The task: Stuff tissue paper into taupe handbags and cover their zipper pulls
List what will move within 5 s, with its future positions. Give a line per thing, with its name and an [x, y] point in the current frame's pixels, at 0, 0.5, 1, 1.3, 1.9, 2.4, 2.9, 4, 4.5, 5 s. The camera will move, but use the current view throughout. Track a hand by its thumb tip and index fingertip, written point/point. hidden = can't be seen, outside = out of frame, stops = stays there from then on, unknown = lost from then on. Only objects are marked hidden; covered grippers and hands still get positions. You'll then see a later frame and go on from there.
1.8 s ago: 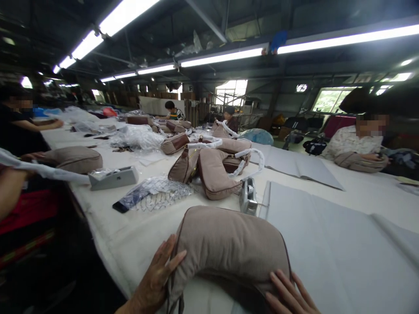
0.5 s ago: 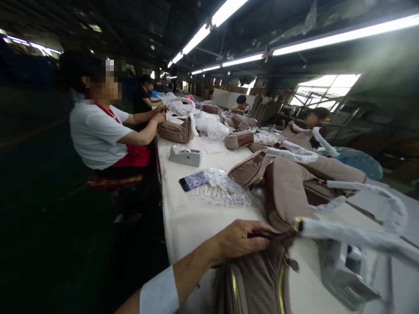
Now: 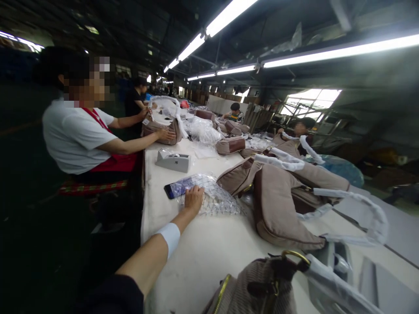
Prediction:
taupe handbag with wrapped strap: [248, 311] [258, 313] outside outside outside outside outside outside outside outside
small white paper sleeve: hidden [226, 231] outside outside outside outside outside outside outside outside
left hand: [208, 193]/[206, 191] [217, 222]/[214, 224] outside/[257, 313] outside outside outside outside outside outside outside

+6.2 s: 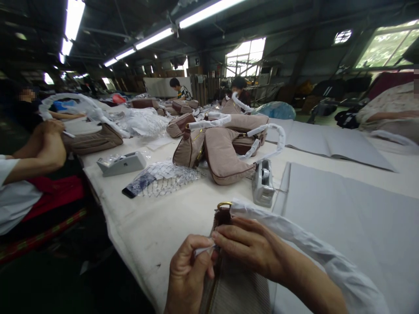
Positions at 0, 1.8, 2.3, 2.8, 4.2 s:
taupe handbag with wrapped strap: [236, 283] hidden hidden hidden [255, 271]
small white paper sleeve: [205, 249] hidden hidden hidden [225, 240]
piece of clear tape: hidden [271, 186] [272, 189] hidden [225, 231]
right hand: [227, 249]/[215, 242] [273, 182]/[273, 185] [274, 187]/[274, 189] [273, 210]/[279, 214] [220, 236]/[230, 231]

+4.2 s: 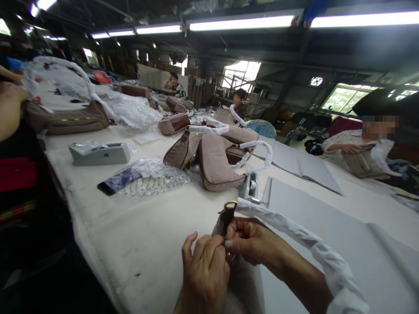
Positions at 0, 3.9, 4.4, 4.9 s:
taupe handbag with wrapped strap: [239, 279] [217, 237] stops
small white paper sleeve: hidden hidden [124, 183] [185, 232]
left hand: [219, 251]/[227, 249] [152, 167]/[152, 167] [116, 177]/[118, 176] [168, 231]/[165, 230]

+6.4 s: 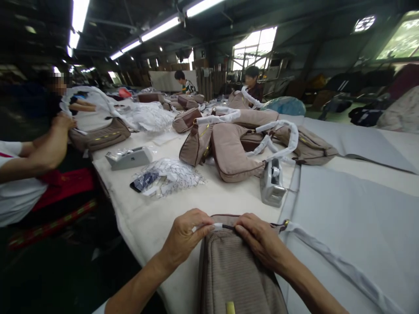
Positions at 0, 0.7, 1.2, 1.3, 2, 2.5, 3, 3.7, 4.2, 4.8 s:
taupe handbag with wrapped strap: [236, 270] [232, 275] [232, 273] [233, 275] [232, 278] [233, 278] [235, 278] [234, 250] [231, 252] [236, 275]
small white paper sleeve: [211, 227] [228, 220] [223, 218] [222, 219] [228, 229] [225, 227] [222, 227] [222, 227] [221, 226] [227, 225]
piece of clear tape: hidden hidden hidden hidden hidden hidden hidden [278, 185] [278, 201] [231, 221]
left hand: [213, 226]/[215, 227] [232, 224]/[232, 223] [227, 224]/[228, 224] [226, 225]/[228, 224] [222, 228]/[231, 229] [223, 226]/[231, 227] [228, 228]/[230, 230] [228, 226]/[223, 236] [224, 226]/[223, 233] [222, 229]/[227, 229]
right hand: [236, 225]/[237, 236] [237, 223]/[237, 229] [231, 222]/[232, 228] [231, 222]/[232, 229] [232, 226]/[229, 230] [232, 224]/[226, 227] [232, 229]/[232, 232] [281, 182]/[282, 187] [281, 196]/[283, 201] [234, 226]/[237, 230]

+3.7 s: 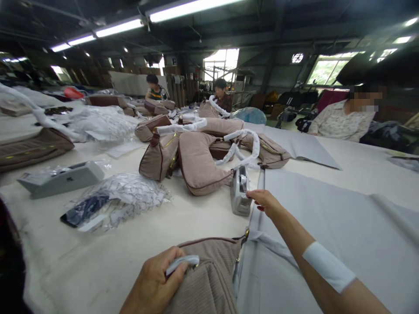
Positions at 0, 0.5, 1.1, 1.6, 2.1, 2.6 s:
taupe handbag with wrapped strap: [203, 281] [198, 285] outside outside outside outside
small white paper sleeve: [183, 263] [182, 260] [185, 262] [187, 269] [179, 275] [173, 268]
piece of clear tape: [245, 194] [246, 212] [190, 255] [190, 269] hidden hidden
left hand: [189, 260]/[184, 274] [185, 260]/[185, 269] [178, 270]/[185, 268] [179, 274]/[185, 281] [179, 274]/[179, 280] [180, 275]/[175, 281]
right hand: [248, 191]/[249, 195] [249, 206]/[250, 211] [194, 262]/[197, 266] [190, 273]/[190, 277] [183, 287]/[192, 257] [182, 278]/[179, 275]

